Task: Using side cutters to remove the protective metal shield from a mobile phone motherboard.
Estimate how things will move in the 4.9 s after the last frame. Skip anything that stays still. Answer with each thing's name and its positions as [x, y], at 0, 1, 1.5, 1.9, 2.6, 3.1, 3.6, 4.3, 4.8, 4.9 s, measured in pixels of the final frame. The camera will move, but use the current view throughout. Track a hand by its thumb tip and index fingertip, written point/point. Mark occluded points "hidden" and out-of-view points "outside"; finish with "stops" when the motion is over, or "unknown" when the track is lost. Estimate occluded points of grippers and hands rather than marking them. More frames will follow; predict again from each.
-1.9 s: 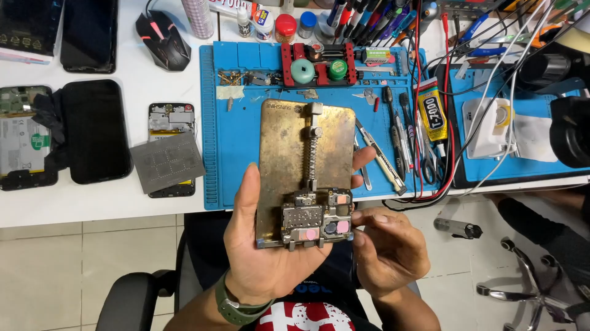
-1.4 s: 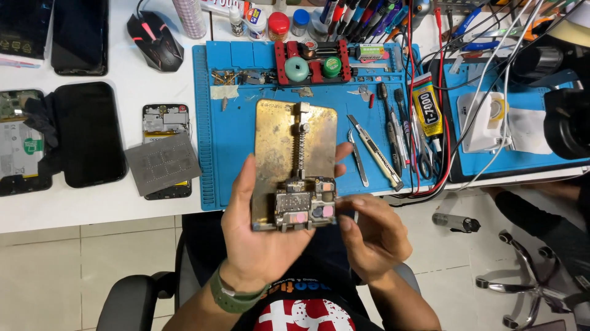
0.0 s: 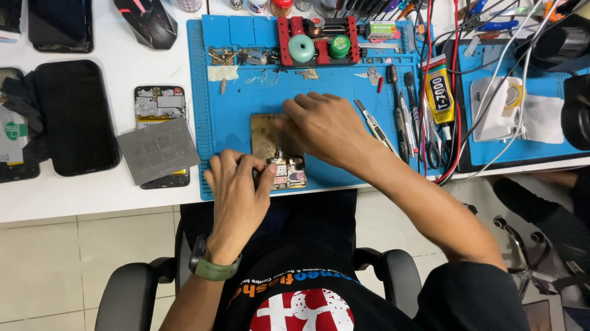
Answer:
phone motherboard with metal shields: [288, 173] [288, 170] [289, 169] [314, 191] [333, 222] [332, 146] [306, 177] [279, 169] [253, 156] [255, 157]
black curved tweezers: [367, 145] [367, 145] [367, 145] [367, 145] [367, 145] [367, 145] [378, 144] [391, 145] stops
left hand: [275, 168]/[262, 174] [274, 161]/[263, 172] [275, 162]/[263, 175] [317, 244]/[297, 147] [327, 307]/[350, 170] [291, 158]/[357, 102] [281, 181]/[322, 142] [254, 166]/[294, 136] [228, 151]/[266, 129] [230, 153]/[269, 130]
right hand: [277, 121]/[296, 118] [298, 183]/[293, 149] [297, 182]/[294, 149] [323, 215]/[335, 165] [332, 269]/[379, 186] [331, 214]/[335, 224] [348, 171]/[348, 160] outside outside outside

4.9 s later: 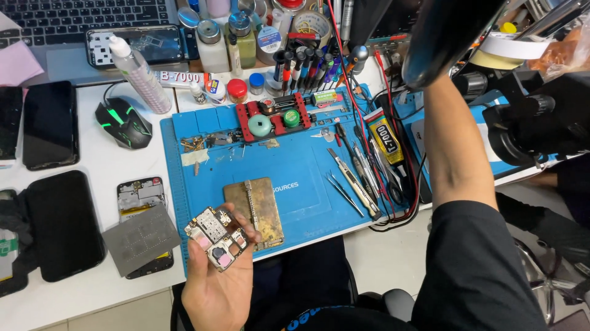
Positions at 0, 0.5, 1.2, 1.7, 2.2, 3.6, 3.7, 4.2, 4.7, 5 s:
phone motherboard with metal shields: [218, 236] [242, 240] [267, 273] [295, 257] [291, 257] [254, 317] [254, 318] [260, 322] [263, 328] outside
blue-handled side cutters: hidden hidden [317, 184] [320, 217] [321, 237] [340, 289] [341, 288] [340, 288] [332, 296] [333, 301]
left hand: [191, 239]/[230, 208] [218, 245]/[248, 212] [247, 289]/[281, 241] [284, 259]/[309, 231] [269, 253]/[297, 232] outside/[247, 283] outside/[245, 287] outside/[247, 296] outside/[250, 301] outside/[251, 300]
right hand: [404, 38]/[403, 43] [430, 38]/[435, 60] [315, 199]/[333, 204] [328, 235]/[324, 225] [332, 297]/[345, 209] [318, 320]/[329, 266] [318, 319]/[330, 265] [318, 316]/[330, 267] [322, 324]/[334, 276] outside/[335, 284]

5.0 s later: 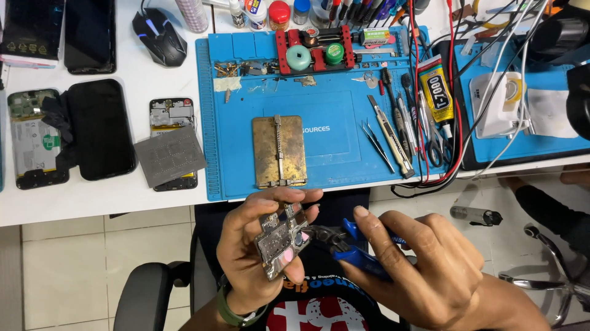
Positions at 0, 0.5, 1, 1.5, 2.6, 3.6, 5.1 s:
phone motherboard with metal shields: [282, 239] [290, 248] [292, 241] [293, 240] [317, 249] [293, 235] [304, 235]
blue-handled side cutters: [348, 244] [357, 253] [364, 251] [362, 250] [381, 259] [358, 252] [368, 259]
left hand: [293, 269]/[274, 208] [300, 280]/[284, 212] [299, 276]/[289, 204] [299, 277]/[291, 204] [314, 270]/[336, 217] [295, 269]/[296, 199] [302, 261]/[314, 200]
right hand: [340, 257]/[360, 213] [344, 263]/[366, 220] [353, 262]/[369, 211] [349, 260]/[367, 213] [378, 284]/[365, 247] [355, 272]/[352, 225] [367, 285]/[360, 232]

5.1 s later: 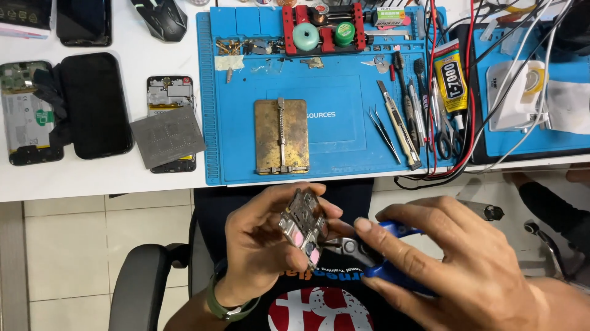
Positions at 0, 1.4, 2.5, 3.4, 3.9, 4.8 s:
phone motherboard with metal shields: [304, 226] [304, 240] [328, 229] [298, 219] [301, 223] [314, 228]
blue-handled side cutters: [371, 254] [363, 247] [395, 254] [374, 241] [355, 236] [365, 243]
left hand: [301, 254]/[317, 189] [326, 281]/[292, 198] [352, 299]/[319, 175] [327, 252]/[284, 182] [324, 257]/[279, 200] [335, 258]/[300, 215]
right hand: [369, 280]/[364, 225] [356, 269]/[352, 226] [391, 274]/[360, 232] [377, 271]/[357, 206] [359, 269]/[342, 219] [367, 268]/[356, 224]

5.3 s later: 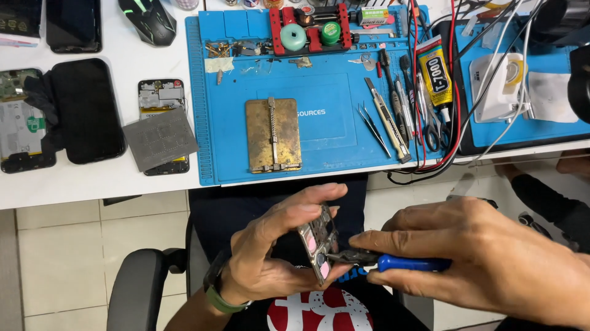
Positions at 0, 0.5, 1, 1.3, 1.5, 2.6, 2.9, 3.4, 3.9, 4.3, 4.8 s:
phone motherboard with metal shields: [318, 241] [331, 245] [306, 223] [305, 222] [307, 223] [321, 227] [336, 261] [331, 239] [317, 228] [319, 228] [333, 249]
blue-handled side cutters: [383, 261] [382, 245] [375, 237] [362, 243] [362, 243] [375, 252] [394, 273] [389, 261] [374, 248] [371, 243] [389, 266]
left hand: [349, 273]/[316, 208] [347, 275]/[341, 211] [339, 259]/[296, 188] [337, 257]/[295, 191] [338, 257]/[294, 194] [350, 261]/[313, 201] [355, 291]/[340, 219] [352, 273]/[333, 200] [345, 264]/[313, 196] [351, 258]/[312, 200] [356, 278]/[332, 216]
right hand: [378, 290]/[347, 241] [382, 269]/[365, 260] [370, 261]/[360, 204] [355, 267]/[346, 215] [354, 264]/[351, 216] [367, 269]/[360, 224] [392, 302]/[360, 261] [386, 288]/[361, 245] [365, 272]/[360, 217] [361, 260]/[365, 219] [386, 289]/[361, 236]

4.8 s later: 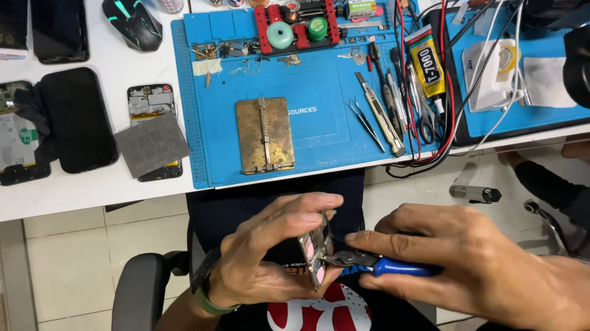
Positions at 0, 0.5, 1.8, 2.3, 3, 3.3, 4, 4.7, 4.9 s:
phone motherboard with metal shields: [317, 249] [321, 238] [318, 225] [316, 220] [320, 238] [333, 242] [319, 222] [313, 221] [313, 222]
blue-handled side cutters: [376, 264] [385, 247] [374, 240] [370, 239] [375, 256] [388, 242] [376, 242] stops
left hand: [342, 277]/[314, 216] [343, 261]/[325, 198] [347, 265]/[312, 187] [347, 261]/[311, 186] [344, 271]/[319, 195] [347, 272]/[348, 200] [341, 260]/[320, 183] [344, 257]/[307, 183] [343, 256]/[305, 183]
right hand: [374, 287]/[347, 235] [377, 281]/[352, 227] [362, 257]/[365, 204] [369, 259]/[376, 208] [372, 274]/[361, 221] [387, 267]/[368, 248] [366, 258]/[369, 207] [356, 253]/[363, 200] [359, 255]/[364, 202]

